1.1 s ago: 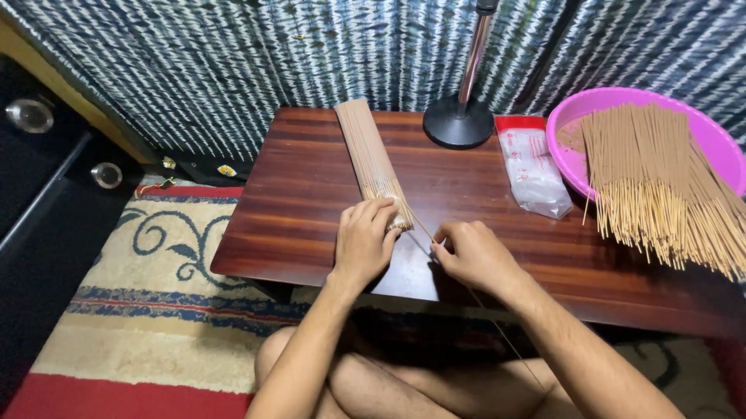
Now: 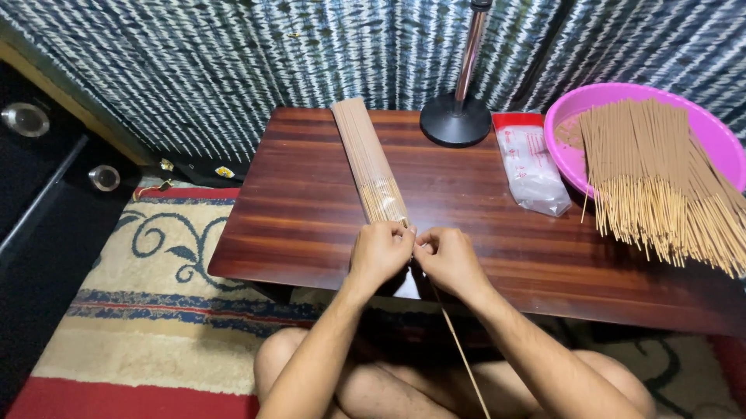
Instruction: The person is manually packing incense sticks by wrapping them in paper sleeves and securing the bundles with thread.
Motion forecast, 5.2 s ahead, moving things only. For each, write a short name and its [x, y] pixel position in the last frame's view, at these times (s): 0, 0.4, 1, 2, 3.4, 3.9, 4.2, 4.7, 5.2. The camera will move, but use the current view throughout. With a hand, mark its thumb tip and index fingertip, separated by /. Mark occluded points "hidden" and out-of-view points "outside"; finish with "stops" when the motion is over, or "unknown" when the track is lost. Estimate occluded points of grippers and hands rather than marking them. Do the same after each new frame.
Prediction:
single incense stick: [450, 327] [429, 331] [419, 305] [433, 289] [402, 229] hidden hidden hidden hidden
left hand: [410, 232]/[410, 243] [410, 229]/[408, 237] [379, 192]/[375, 200] [383, 190]/[381, 167] [393, 197]/[386, 169] stops
right hand: [416, 251]/[416, 250] [416, 269]/[415, 263] [409, 250]/[412, 245] [411, 253]/[423, 259] [401, 234]/[414, 246] [404, 246]/[414, 253] [404, 251]/[415, 261] [398, 238]/[404, 253] [398, 237]/[399, 249]

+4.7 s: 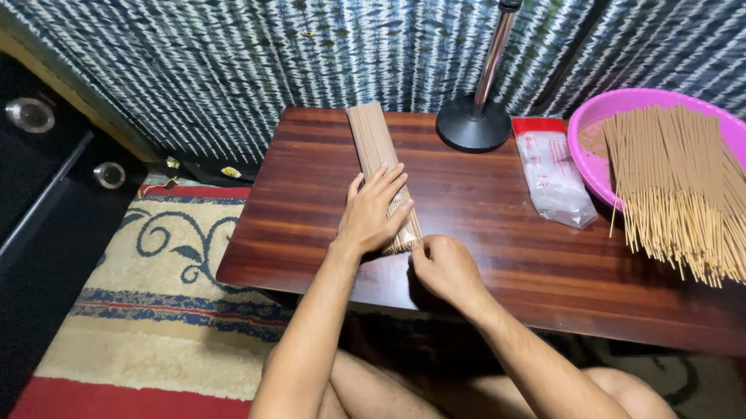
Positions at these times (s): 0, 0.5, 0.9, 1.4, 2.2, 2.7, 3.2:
left hand: [410, 204]/[404, 178] [409, 205]/[403, 179] [411, 205]/[404, 179] [410, 204]/[404, 178] [410, 204]/[405, 179] [412, 206]/[407, 180] [579, 224]/[562, 228]
right hand: [416, 249]/[421, 265] [417, 248]/[416, 260] [427, 249]/[434, 246] [423, 253]/[432, 238] [420, 250]/[436, 237] [433, 254]/[443, 245] [629, 283]/[630, 284]

